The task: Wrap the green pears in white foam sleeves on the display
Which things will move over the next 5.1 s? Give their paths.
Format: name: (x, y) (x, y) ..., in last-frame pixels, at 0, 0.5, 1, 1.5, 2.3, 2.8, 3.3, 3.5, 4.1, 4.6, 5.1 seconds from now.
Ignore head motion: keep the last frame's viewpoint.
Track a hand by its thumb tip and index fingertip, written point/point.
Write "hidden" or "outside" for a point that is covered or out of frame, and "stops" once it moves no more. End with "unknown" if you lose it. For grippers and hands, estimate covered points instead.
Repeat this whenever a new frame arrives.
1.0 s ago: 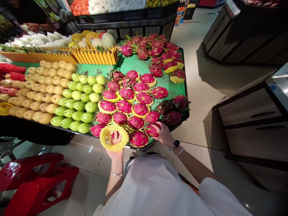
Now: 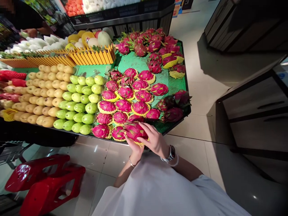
yellow foam net sleeve: (137, 142) (147, 131) (158, 120) (159, 121) (162, 119) stops
pink dragon fruit: (135, 131) (153, 125) (154, 127) (154, 126) (159, 125) stops
yellow foam net sleeve: hidden hidden hidden hidden hidden hidden hidden (207, 176) (148, 142) (157, 142) (163, 121)
left hand: (124, 134)/(134, 124) (142, 126)/(143, 123) (148, 129)/(151, 122) (144, 128)/(147, 120) (152, 132)/(151, 118) (143, 136)/(148, 128) (142, 132)/(146, 126) (150, 145)/(154, 137) (145, 134)/(146, 133) (153, 132)/(153, 128) (147, 121)/(154, 116)
right hand: (139, 136)/(139, 122) (161, 129)/(156, 121) (160, 126)/(158, 119) (160, 124)/(161, 118) unknown

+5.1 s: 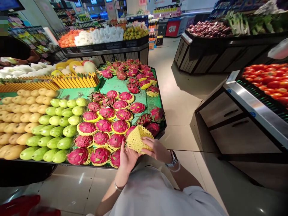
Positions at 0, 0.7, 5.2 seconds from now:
yellow foam net sleeve: (139, 139) (123, 148) (138, 112)
left hand: (125, 140)/(132, 134) (104, 151)/(114, 143) (119, 151)/(123, 148)
right hand: (141, 150)/(137, 146) (134, 114)/(131, 103) unknown

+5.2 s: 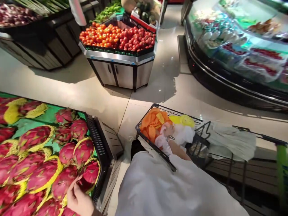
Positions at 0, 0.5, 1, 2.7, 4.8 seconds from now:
yellow foam net sleeve: hidden hidden (123, 120) (73, 174) (117, 153)
left hand: (78, 184)/(77, 176) (80, 186)/(73, 175) (78, 171)/(83, 160) (72, 193)/(70, 188) (117, 161)/(112, 153)

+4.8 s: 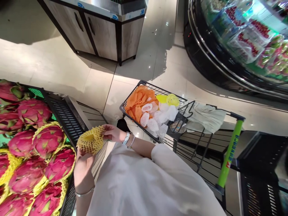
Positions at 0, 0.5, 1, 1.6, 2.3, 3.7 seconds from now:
yellow foam net sleeve: (91, 140) (104, 132) (96, 133) (82, 148) (95, 143) (33, 182)
left hand: (92, 149)/(85, 141) (103, 141)/(97, 135) unknown

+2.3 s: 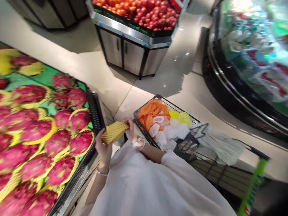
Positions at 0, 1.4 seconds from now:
yellow foam net sleeve: (114, 132) (69, 144)
left hand: (111, 138)/(104, 130) (65, 159)/(62, 159)
right hand: (124, 129)/(120, 121) (81, 131)/(63, 135)

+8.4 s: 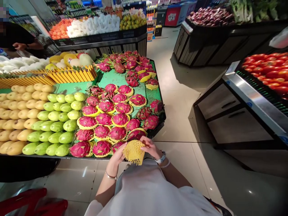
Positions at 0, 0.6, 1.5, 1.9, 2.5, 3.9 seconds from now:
yellow foam net sleeve: (134, 152) (141, 145) (131, 140) (129, 140) (122, 140) (120, 135)
left hand: (130, 144)/(132, 144) (134, 140)/(134, 141) (121, 135)/(127, 130) (122, 136)/(127, 134) unknown
right hand: (139, 149)/(141, 145) (151, 141)/(149, 141) (135, 144)/(132, 149) (132, 144)/(124, 138) (128, 136)/(123, 136) (142, 107)/(142, 105)

